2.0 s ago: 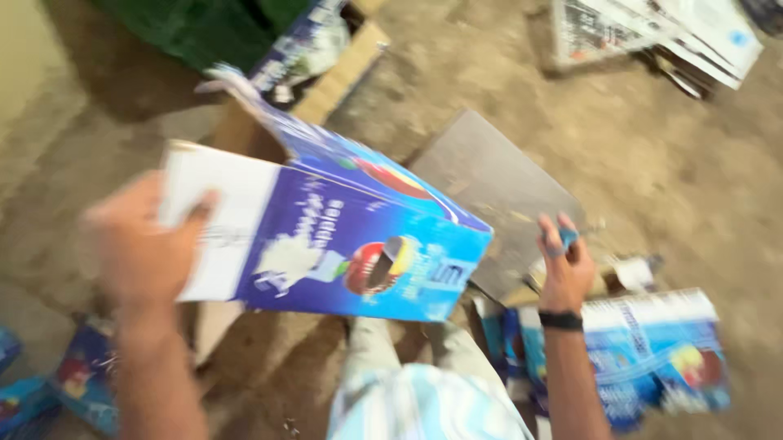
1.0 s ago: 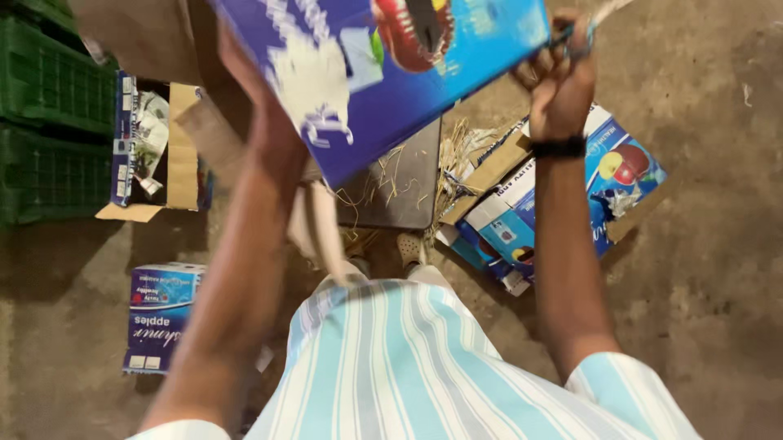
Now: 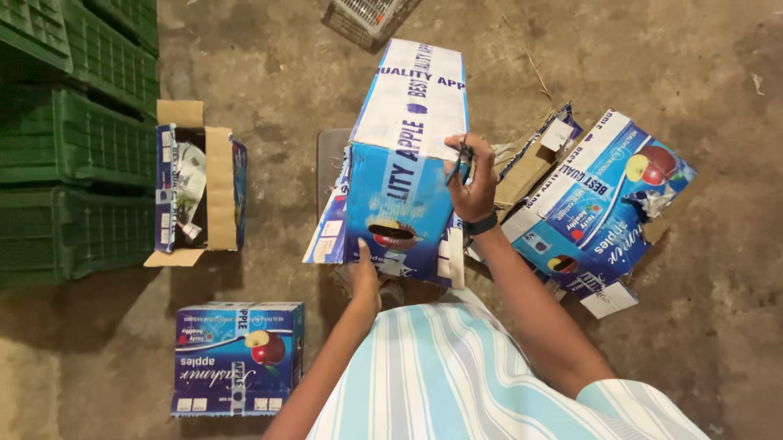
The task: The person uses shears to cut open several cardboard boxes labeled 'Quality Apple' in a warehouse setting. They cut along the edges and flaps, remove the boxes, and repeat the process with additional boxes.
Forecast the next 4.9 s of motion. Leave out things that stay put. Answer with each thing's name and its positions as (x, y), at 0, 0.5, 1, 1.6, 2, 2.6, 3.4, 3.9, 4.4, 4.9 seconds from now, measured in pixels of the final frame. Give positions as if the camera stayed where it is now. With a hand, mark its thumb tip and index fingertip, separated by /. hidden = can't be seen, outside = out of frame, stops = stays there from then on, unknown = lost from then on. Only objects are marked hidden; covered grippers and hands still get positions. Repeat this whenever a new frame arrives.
teal-handled scissors: (462, 160) (464, 152) (464, 161) (461, 158) (461, 177) (443, 188) (453, 170) (447, 163) stops
left hand: (363, 236)/(361, 244) (373, 144)/(368, 118) (370, 148)/(392, 125) (374, 147)/(397, 122) (378, 142)/(386, 131) (375, 143)/(379, 129) (379, 144)/(376, 134) stops
right hand: (445, 159)/(464, 136) (448, 158)/(464, 136) (446, 168)/(463, 144) (442, 170)/(458, 140) (448, 199)/(466, 179) (437, 207)/(459, 192) (462, 190)/(461, 165) (457, 177)/(455, 160) (455, 185)/(457, 161) (452, 184)/(455, 160)

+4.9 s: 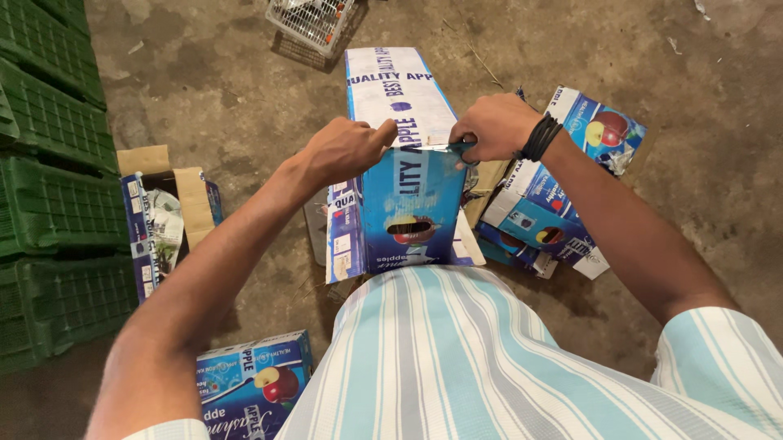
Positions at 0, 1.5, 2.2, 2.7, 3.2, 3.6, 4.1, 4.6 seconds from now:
teal-handled scissors: (451, 147) (469, 172) (436, 172) (436, 171) (442, 170) (448, 164) (449, 171) (438, 171)
left hand: (386, 141)/(380, 135) (392, 155)/(384, 142) (405, 153)/(396, 134) (404, 154)/(399, 137) (407, 152)/(399, 135) (409, 154)/(401, 134) (409, 149)/(402, 132) (415, 149)/(408, 130)
right hand: (463, 167)/(459, 144) (462, 203)/(479, 169) (414, 201)/(467, 197) (425, 205)/(469, 187) (440, 199)/(471, 180) (442, 209)/(477, 160) (432, 208)/(478, 164) (426, 204)/(466, 162)

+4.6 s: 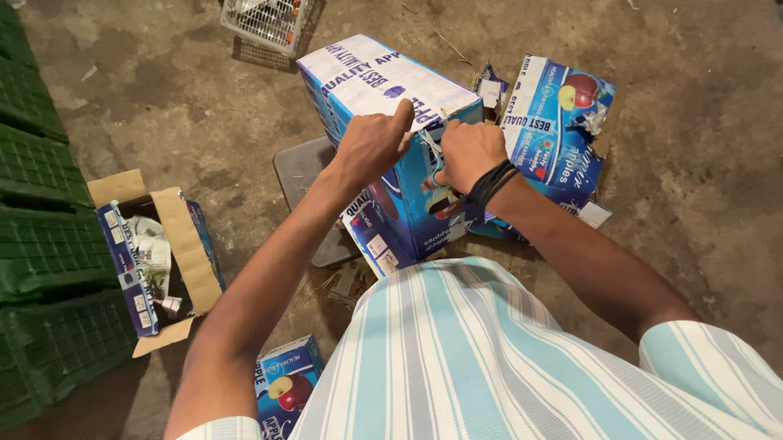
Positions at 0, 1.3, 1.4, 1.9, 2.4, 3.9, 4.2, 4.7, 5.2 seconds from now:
blue cardboard apple box with white taped flaps: (394, 147) (381, 152) (382, 148) (407, 143) (426, 131) (422, 129) (418, 128) stops
teal-handled scissors: (436, 154) (488, 134) (497, 127) (470, 89) (481, 95) (478, 151) (478, 156) (479, 176) (478, 170)
left hand: (412, 135)/(403, 116) (407, 130)/(398, 109) (407, 128)/(399, 109) (403, 128)/(400, 114) (409, 129)/(405, 106) (430, 163)/(426, 150) (431, 169)/(429, 153) (433, 169)/(431, 156) (434, 174)/(434, 159)
right hand: (428, 189)/(462, 142) (475, 111)/(470, 127) (470, 115)/(479, 109) (443, 109)/(462, 70) (459, 112)/(468, 76) (465, 129)/(478, 172) (458, 131)/(484, 181) (464, 148)/(480, 196) (464, 149)/(483, 198)

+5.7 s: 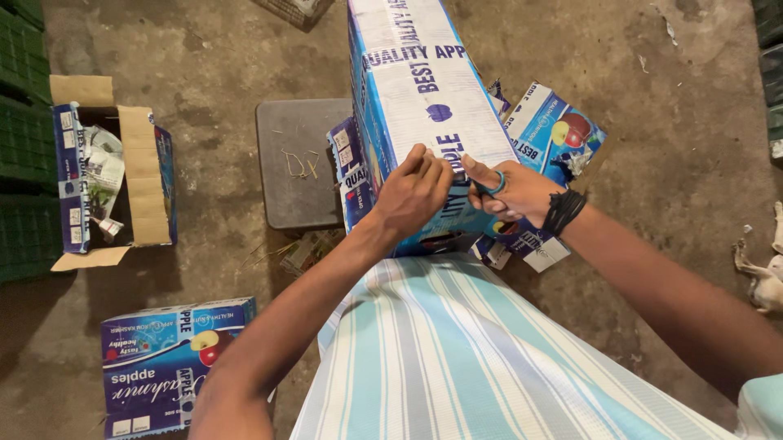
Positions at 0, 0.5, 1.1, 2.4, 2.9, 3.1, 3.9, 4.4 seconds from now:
blue cardboard apple box with white taped flaps: (426, 125) (432, 123) (428, 136) (501, 100) (491, 106) (483, 110) (475, 117) (472, 122)
teal-handled scissors: (480, 185) (480, 190) (464, 175) (514, 52) (501, 51) (491, 57) (484, 46) (477, 39)
left hand: (434, 179)/(438, 163) (436, 174)/(438, 158) (419, 174)/(428, 163) (452, 210)/(478, 185) (473, 219)/(497, 190) (473, 217)/(494, 188) (478, 220)/(498, 193) (479, 221)/(497, 192)
right hand: (466, 158)/(480, 210) (467, 170)/(474, 212) (443, 204)/(461, 154) outside/(497, 92) (498, 7)/(494, 83) (488, 14)/(486, 81) (472, 10)/(485, 72) (454, 12)/(475, 61)

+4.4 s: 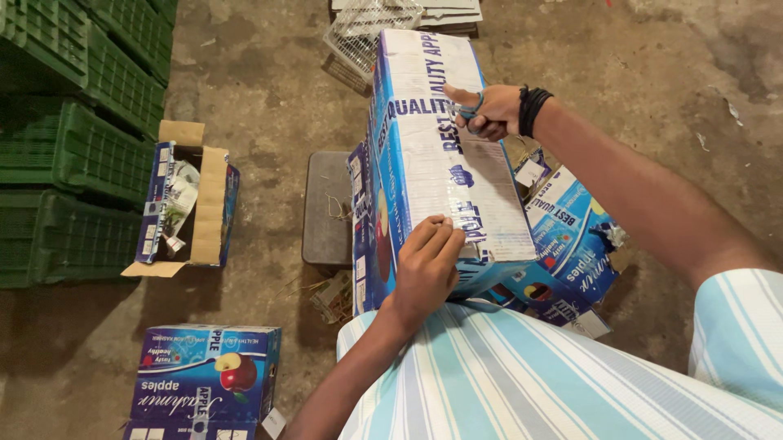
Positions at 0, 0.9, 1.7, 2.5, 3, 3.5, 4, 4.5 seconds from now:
blue cardboard apple box with white taped flaps: (443, 171) (426, 163) (412, 160) (399, 187) (382, 166) (369, 193) (362, 211) (397, 191)
teal-handled scissors: (467, 108) (455, 180) (423, 203) (398, 157) (351, 158) (332, 171) (385, 162) (460, 190)
left hand: (450, 259)/(462, 232) (384, 204)/(396, 189) (331, 168)/(338, 168) (299, 225)/(295, 220) (408, 240)/(408, 234) (474, 195)/(450, 159) (402, 180)/(407, 168) (379, 168)/(386, 180)
right hand: (447, 86)/(467, 125) (450, 185)/(449, 170) (411, 212)/(409, 196) (392, 173)/(402, 156) (343, 169)/(363, 158) (325, 188)/(349, 182) (379, 179)/(380, 157) (463, 156)/(466, 220)

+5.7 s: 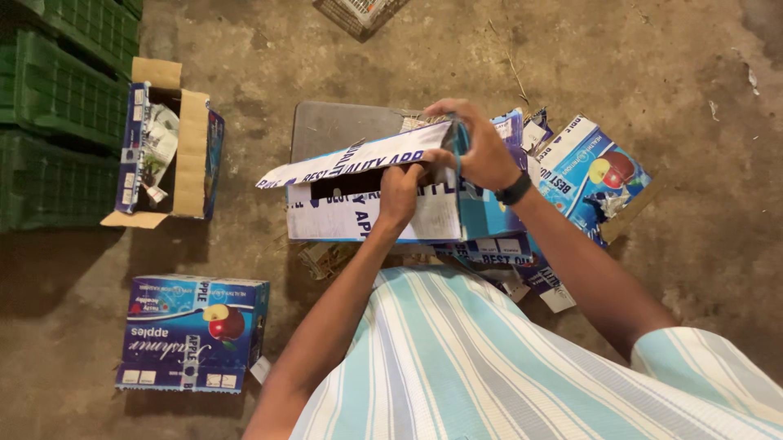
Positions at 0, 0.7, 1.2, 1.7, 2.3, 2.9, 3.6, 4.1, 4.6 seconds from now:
blue cardboard apple box with white taped flaps: (398, 189) (385, 191) (391, 192) (356, 116) (281, 162) (297, 185) (338, 214) (308, 217) (339, 201)
teal-handled scissors: (455, 134) (469, 142) (495, 192) (517, 192) (436, 159) (433, 150) (439, 135) hidden hidden
left hand: (418, 164)/(425, 173) (366, 158)/(325, 159) (300, 150)/(296, 166) (262, 99)/(221, 101) (326, 152)/(342, 100) (328, 153)/(338, 103) (346, 158)/(357, 123) (354, 163)/(369, 146) (401, 165)/(404, 153)
right hand: (431, 150)/(436, 113) (438, 134)/(453, 127) (464, 178)/(476, 172) (494, 195)/(502, 178) (449, 125)/(415, 181) (440, 111)/(422, 187) (429, 118)/(429, 157) (406, 202)/(389, 190) (386, 196)/(382, 193)

